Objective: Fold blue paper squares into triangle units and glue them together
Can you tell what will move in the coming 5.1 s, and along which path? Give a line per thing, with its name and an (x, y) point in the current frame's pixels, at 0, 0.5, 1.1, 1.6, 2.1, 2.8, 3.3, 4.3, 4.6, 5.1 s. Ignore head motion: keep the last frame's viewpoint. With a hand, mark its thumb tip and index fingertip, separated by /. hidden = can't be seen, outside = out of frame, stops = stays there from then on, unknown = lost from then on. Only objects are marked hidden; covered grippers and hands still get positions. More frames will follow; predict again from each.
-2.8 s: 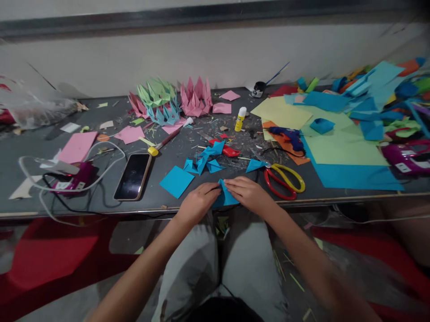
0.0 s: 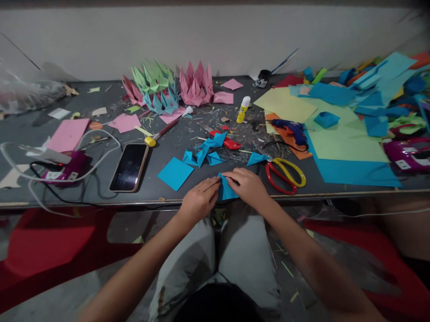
blue origami paper: (226, 188) (227, 188) (227, 187) (223, 189) (225, 188) (226, 189) (223, 184) (221, 180) stops
left hand: (217, 191)/(223, 185) (218, 193)/(223, 187) (220, 195)/(223, 187) (219, 200)/(218, 189) (219, 202)/(221, 186) (217, 200)/(222, 186) (217, 192)/(218, 189) (217, 188)/(218, 189) (217, 191)/(218, 191) (217, 201)/(219, 194)
right hand: (228, 178)/(221, 175) (229, 178)/(221, 174) (227, 179)/(220, 175) (226, 179)/(218, 173) (225, 180)/(218, 173) (233, 201)/(234, 184) (231, 186)/(226, 187) (223, 183)/(231, 188) (222, 182)/(230, 187) (221, 180)/(228, 185)

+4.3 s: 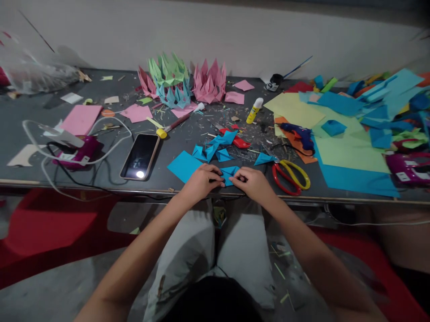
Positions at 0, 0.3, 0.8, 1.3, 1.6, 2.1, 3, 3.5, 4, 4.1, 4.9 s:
left hand: (224, 182)/(225, 184) (224, 186)/(225, 186) (224, 195)/(226, 188) (227, 195)/(228, 187) (226, 196)/(226, 189) (227, 184)/(223, 184) (230, 177)/(228, 174) (230, 176)/(228, 166) stops
right hand: (231, 178)/(238, 184) (230, 177)/(237, 183) (228, 176)/(235, 181) (234, 191)/(229, 185) (241, 187)/(238, 185) (241, 186)/(241, 187) (237, 172)/(232, 169) (237, 177)/(228, 175) (236, 177)/(227, 177) (236, 177)/(227, 177) (243, 179)/(235, 176)

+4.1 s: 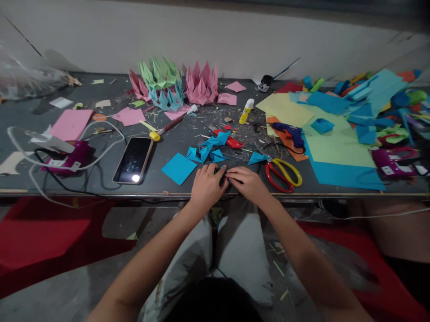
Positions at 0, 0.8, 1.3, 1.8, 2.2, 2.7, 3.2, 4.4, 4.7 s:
left hand: (225, 177)/(225, 167) (226, 176)/(225, 166) (228, 179)/(229, 171) (225, 178)/(227, 161) (222, 174)/(224, 161) (218, 174)/(218, 164) (218, 175)/(222, 167) (222, 181)/(224, 175) (228, 186)/(224, 176)
right hand: (230, 177)/(221, 178) (237, 179)/(229, 177) (231, 177)/(227, 175) (237, 173)/(233, 175) (231, 178)/(227, 170) (223, 172)/(221, 169) (227, 173)/(224, 170) (233, 183)/(232, 186) (236, 184)/(234, 188)

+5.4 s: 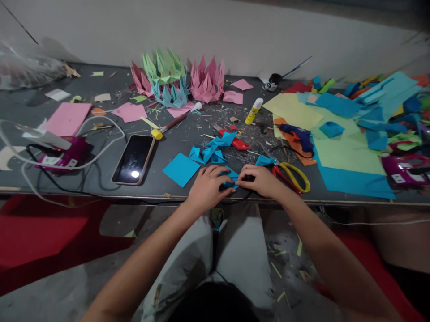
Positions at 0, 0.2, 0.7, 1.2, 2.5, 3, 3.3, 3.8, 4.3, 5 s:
blue origami paper: (231, 178) (229, 175) (229, 177) (233, 176) (227, 175) (226, 175) (224, 174) (225, 175) (225, 174) (220, 179)
left hand: (233, 190)/(231, 185) (234, 197)/(235, 193) (231, 201)/(235, 191) (226, 187)/(236, 175) (220, 182)/(220, 185) (220, 180)/(219, 182) (218, 200)/(224, 187) (217, 205)/(224, 188) (216, 204)/(216, 184) (214, 184)/(216, 179)
right hand: (236, 183)/(239, 184) (236, 182)/(239, 184) (241, 183)/(241, 180) (241, 183)/(236, 184) (234, 194)/(222, 188) (233, 195)/(222, 188) (234, 195)/(223, 188) (233, 196)/(224, 189) (232, 197)/(225, 189) (230, 182)/(221, 174)

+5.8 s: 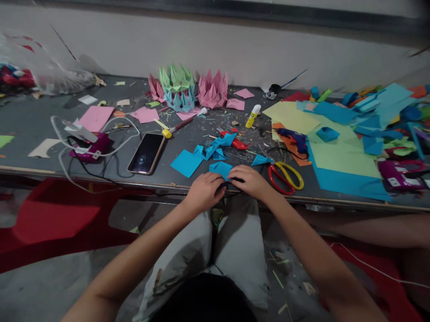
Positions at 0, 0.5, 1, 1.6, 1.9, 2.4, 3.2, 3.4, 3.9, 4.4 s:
left hand: (222, 184)/(224, 181) (225, 183)/(224, 184) (224, 182)/(225, 183) (221, 194)/(224, 185) (220, 191)/(223, 187) (215, 182)/(219, 180) (217, 182)/(216, 183) (216, 179)/(216, 181) (215, 178)/(215, 179) (214, 177)/(215, 178)
right hand: (230, 180)/(226, 181) (230, 180)/(229, 182) (228, 177)/(231, 179) (228, 180)/(230, 178) (232, 179)/(229, 178) (233, 180)/(226, 181) (228, 188)/(220, 183) stops

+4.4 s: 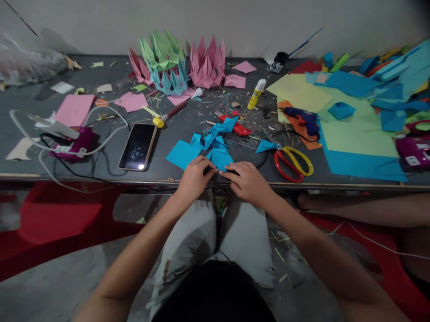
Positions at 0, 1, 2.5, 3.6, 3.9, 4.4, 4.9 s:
left hand: (214, 169)/(215, 170) (207, 159)/(206, 159) (210, 162)/(211, 156) (213, 173)/(214, 166) (215, 169)/(216, 170) (216, 166)/(215, 168) (224, 192)/(222, 173)
right hand: (232, 180)/(219, 175) (221, 175)/(223, 177) (219, 154)/(218, 154) (226, 161)/(224, 156) (226, 161)/(224, 156) (226, 161)/(223, 156) (227, 165)/(222, 160)

